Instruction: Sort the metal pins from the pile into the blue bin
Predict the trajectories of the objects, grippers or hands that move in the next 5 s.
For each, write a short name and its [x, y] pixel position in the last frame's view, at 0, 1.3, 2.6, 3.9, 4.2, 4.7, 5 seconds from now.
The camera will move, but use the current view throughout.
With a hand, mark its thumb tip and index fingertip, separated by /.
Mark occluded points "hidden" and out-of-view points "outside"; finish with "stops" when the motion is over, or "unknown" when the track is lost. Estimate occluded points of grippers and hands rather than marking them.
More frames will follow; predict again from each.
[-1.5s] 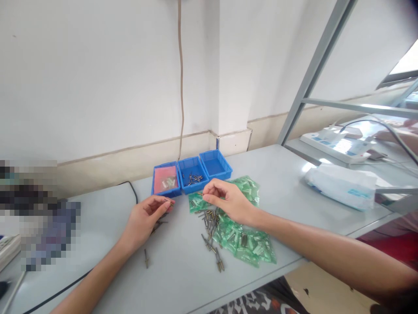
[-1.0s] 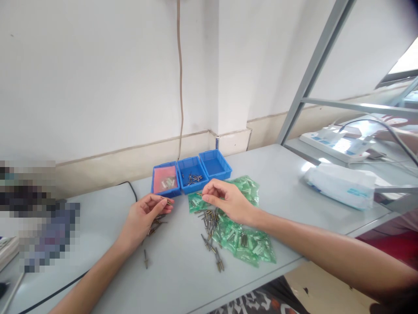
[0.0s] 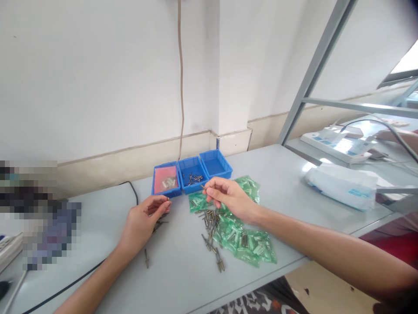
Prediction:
dark metal pin: [203, 188] [204, 190] [203, 192] [200, 196] [202, 190] [203, 186] [205, 188]

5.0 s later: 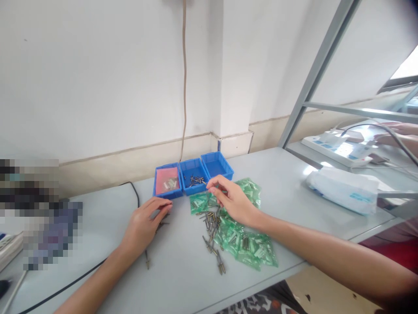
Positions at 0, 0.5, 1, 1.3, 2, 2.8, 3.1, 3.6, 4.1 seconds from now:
dark metal pin: [207, 189] [199, 204] [190, 222] [190, 221] [202, 205] [205, 201] [204, 199] [207, 188] [206, 191]
thin silver metal pin: [170, 203] [177, 208] [186, 222] [187, 221] [174, 212] hidden hidden hidden hidden
left hand: [168, 206]/[171, 206] [175, 213]/[174, 213] [178, 229]/[184, 224] [178, 231]/[184, 224] [172, 213]/[171, 211] [170, 211]/[173, 205] [169, 210]/[173, 201] [170, 210]/[174, 203] [169, 209]/[173, 199]
right hand: [211, 188]/[209, 190] [206, 202]/[193, 195] [202, 227]/[187, 229] [202, 223]/[188, 224] [204, 206]/[207, 204] [205, 201]/[210, 199] [205, 199]/[210, 199] [208, 188]/[208, 193] [207, 190]/[207, 194]

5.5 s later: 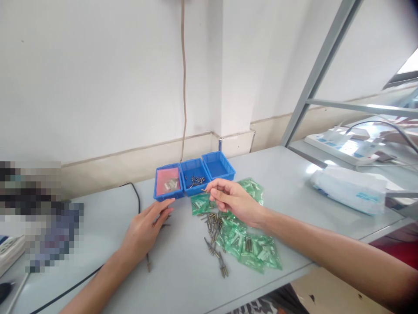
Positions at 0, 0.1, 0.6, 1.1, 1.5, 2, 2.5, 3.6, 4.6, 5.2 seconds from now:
dark metal pin: [206, 191] [206, 191] [210, 185] [212, 187] [210, 186] [210, 184] [212, 183] [208, 188] [203, 202] [208, 188]
right hand: [209, 190]/[207, 192] [210, 190]/[207, 193] [211, 186]/[214, 194] [209, 189]/[214, 192] [210, 186]/[212, 191] [211, 186]/[212, 192] [211, 184]/[214, 189] [210, 191]/[211, 198] [207, 203]/[206, 205] [210, 188]/[208, 197]

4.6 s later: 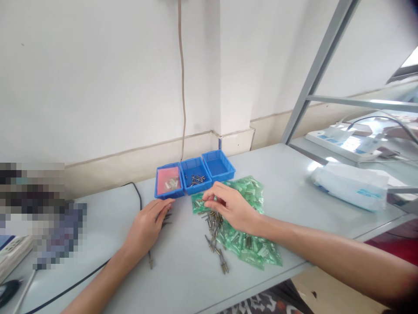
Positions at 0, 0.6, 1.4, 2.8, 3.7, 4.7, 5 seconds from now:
dark metal pin: [203, 201] [208, 186] [203, 198] [205, 191] [206, 190] [205, 197] [204, 198]
left hand: [168, 207]/[174, 202] [166, 206]/[173, 201] [168, 206]/[173, 201] [171, 207]/[169, 211] [169, 206]/[163, 216] [169, 206]/[166, 215] [170, 206]/[169, 211]
right hand: [206, 201]/[206, 203] [210, 186]/[208, 195] [205, 200]/[209, 198] [208, 195]/[210, 192] [210, 189]/[209, 195] [206, 198]/[210, 198] [206, 199]/[209, 200]

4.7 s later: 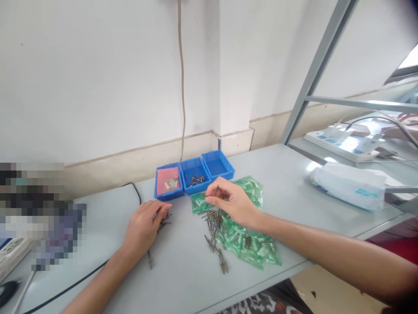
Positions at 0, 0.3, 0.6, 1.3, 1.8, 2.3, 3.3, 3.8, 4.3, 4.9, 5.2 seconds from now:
dark metal pin: [204, 197] [204, 198] [206, 190] [207, 185] [206, 187] [205, 188] [207, 187] stops
left hand: [168, 206]/[166, 215] [169, 206]/[168, 211] [170, 207]/[170, 210] [170, 206]/[170, 207] [170, 207]/[173, 208] [170, 209]/[173, 208] [168, 207]/[169, 206] [163, 204]/[162, 204] [164, 206]/[164, 207] stops
right hand: [206, 198]/[210, 198] [206, 199]/[209, 200] [208, 193]/[211, 195] [211, 187]/[209, 193] [210, 189]/[208, 194] [209, 190]/[207, 195] [208, 190]/[210, 191] [210, 186]/[210, 193] stops

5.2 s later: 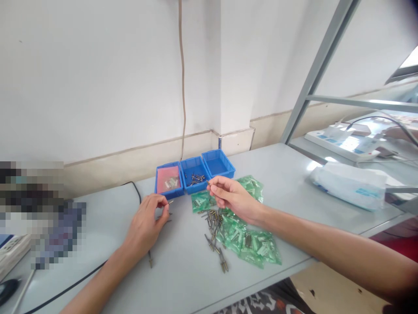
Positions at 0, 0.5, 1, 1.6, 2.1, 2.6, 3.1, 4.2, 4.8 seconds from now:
dark metal pin: [210, 184] [208, 186] [208, 186] [209, 186] [205, 186] [205, 189] [204, 194] [205, 190] [203, 205]
left hand: [165, 206]/[166, 208] [167, 207]/[167, 208] [168, 208]/[169, 208] [169, 206]/[168, 213] [170, 206]/[163, 220] [168, 204]/[166, 209] [167, 203]/[167, 205] stops
right hand: [210, 187]/[210, 189] [210, 188]/[209, 191] [210, 187]/[210, 193] [210, 187]/[210, 193] [209, 187]/[209, 193] [210, 188]/[212, 193] [206, 196]/[209, 196] [208, 191]/[212, 195] [205, 205]/[209, 206]

